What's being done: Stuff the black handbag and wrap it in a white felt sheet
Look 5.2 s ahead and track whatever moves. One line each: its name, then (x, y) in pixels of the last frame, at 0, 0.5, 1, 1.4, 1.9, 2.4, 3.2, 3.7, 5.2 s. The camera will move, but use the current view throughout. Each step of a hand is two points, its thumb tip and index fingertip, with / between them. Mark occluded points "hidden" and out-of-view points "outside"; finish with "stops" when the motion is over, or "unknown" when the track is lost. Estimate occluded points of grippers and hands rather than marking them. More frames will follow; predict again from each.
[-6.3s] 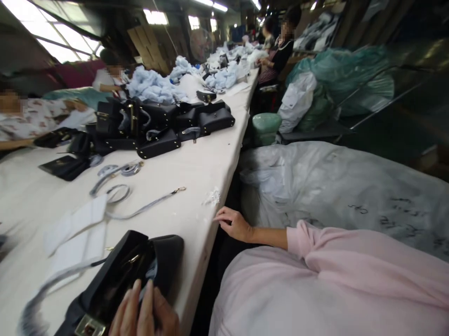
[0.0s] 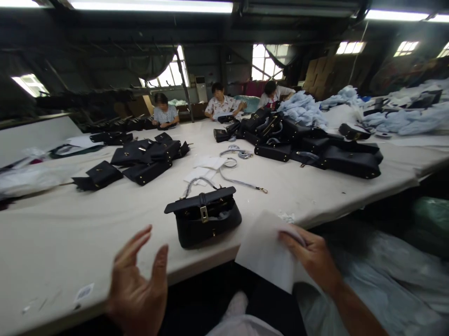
black handbag with gold clasp: (206, 218) (206, 219) (206, 215) (207, 209) (202, 213) (204, 223) (203, 225) (202, 222) (203, 226)
white felt sheet: (270, 250) (233, 249) (218, 240) (221, 240) (246, 223) (237, 237) (248, 253) (250, 248) (230, 232)
right hand: (285, 239)/(281, 233) (229, 241)/(229, 237) (212, 218)/(217, 222) (213, 212)/(216, 218) (248, 203)/(250, 199) (226, 222)/(227, 213) (231, 240)/(231, 219) (231, 237)/(231, 211) (232, 218)/(229, 218)

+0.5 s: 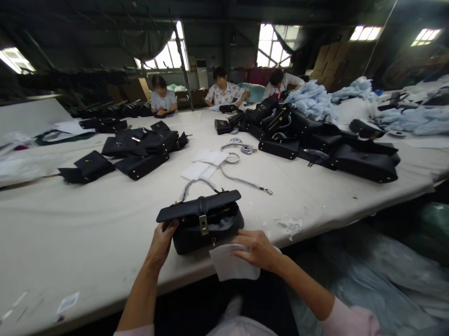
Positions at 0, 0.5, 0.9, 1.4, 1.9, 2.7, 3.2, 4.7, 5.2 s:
black handbag with gold clasp: (206, 224) (206, 219) (207, 213) (200, 217) (202, 228) (202, 230) (201, 226) (202, 231) (204, 236)
white felt sheet: (235, 261) (218, 250) (222, 250) (249, 229) (240, 247) (250, 263) (253, 257) (232, 244) (234, 261)
left hand: (179, 217)/(178, 209) (183, 223)/(191, 220) (193, 245)/(187, 217) (184, 229)/(183, 217) (186, 244)/(181, 225) (184, 250)/(178, 238) (187, 252)/(175, 232) (195, 232)/(185, 226) (187, 229)/(174, 214)
right hand: (230, 253)/(230, 247) (212, 224)/(217, 228) (213, 216)/(216, 223) (253, 208)/(254, 202) (228, 230)/(229, 218) (233, 247)/(233, 223) (232, 244)/(233, 215) (236, 229)/(232, 226) (235, 228)/(233, 228)

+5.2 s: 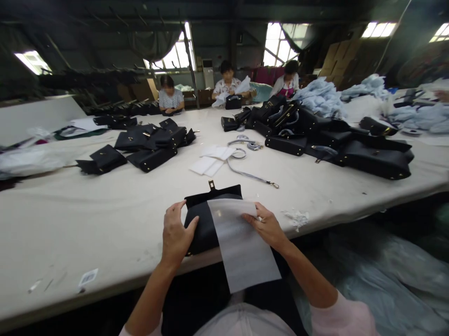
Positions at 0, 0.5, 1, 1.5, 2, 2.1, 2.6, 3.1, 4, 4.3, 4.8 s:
white felt sheet: (242, 245) (228, 233) (214, 226) (217, 218) (215, 217) (215, 216) (219, 220) (217, 218) (217, 220) (221, 221) (221, 221)
left hand: (197, 214)/(185, 201) (215, 233)/(209, 223) (196, 221)/(197, 210) (203, 212)/(202, 201) (218, 230)/(216, 211) (219, 230)/(216, 212) (223, 230)/(224, 212) (222, 229)/(224, 212) (218, 221)/(221, 218) (219, 218)/(217, 214) (220, 220)/(216, 216)
right hand: (243, 215)/(240, 216) (244, 200)/(242, 201) (239, 202)/(243, 190) (233, 212)/(239, 183) (232, 209)/(231, 186) (229, 208)/(224, 196) (216, 197)/(216, 193) (217, 210)/(224, 204) (218, 214)/(230, 208) (220, 218)/(227, 212) (222, 214)/(225, 210)

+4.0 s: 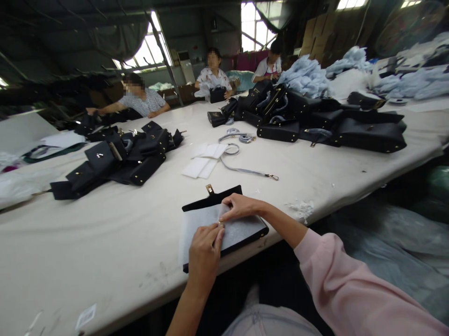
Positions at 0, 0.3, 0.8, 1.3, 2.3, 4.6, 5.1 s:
right hand: (220, 221)/(232, 212) (222, 225)/(228, 216) (224, 220)/(227, 214) (213, 221)/(225, 215) (228, 232)/(225, 215) unknown

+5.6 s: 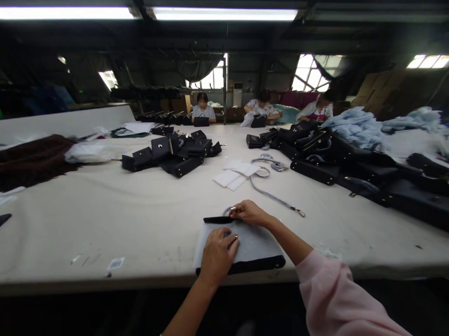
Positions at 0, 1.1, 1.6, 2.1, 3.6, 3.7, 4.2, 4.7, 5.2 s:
white felt sheet: (239, 244) (236, 243) (236, 246) (244, 248) (242, 249) (242, 247) (241, 248) (240, 253) (243, 257)
left hand: (236, 240)/(238, 237) (209, 234)/(207, 227) (211, 238)/(208, 232) (244, 240)/(241, 227) (245, 244)/(245, 241) (244, 244)/(245, 239) (244, 242)/(243, 241) (242, 243)/(237, 236) (245, 247)/(241, 242)
right hand: (232, 217)/(231, 218) (245, 238)/(231, 223) (250, 239)/(235, 222) (262, 233)/(249, 216) (245, 234)/(241, 223) (247, 237)/(244, 226) (240, 222)/(236, 217) (243, 230)/(236, 231) (249, 244)/(243, 247)

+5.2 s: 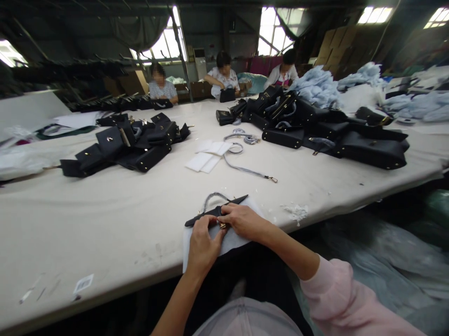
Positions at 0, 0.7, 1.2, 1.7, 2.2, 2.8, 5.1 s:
black handbag with gold clasp: (221, 229) (228, 232) (228, 232) (228, 231) (229, 229) (229, 233) (247, 246)
white felt sheet: (222, 235) (227, 238) (228, 238) (228, 237) (230, 236) (230, 238) (246, 257)
left hand: (222, 226)/(218, 222) (232, 229)/(237, 221) (231, 231)/(236, 226) (231, 243)/(238, 231) (230, 246)/(237, 235) (225, 250)/(238, 238) (225, 234)/(216, 228)
right hand: (226, 222)/(221, 226) (237, 230)/(229, 227) (238, 263)/(232, 238) (239, 260)/(234, 242) (242, 262)/(237, 245) (230, 229)/(233, 228) (280, 237)/(285, 212)

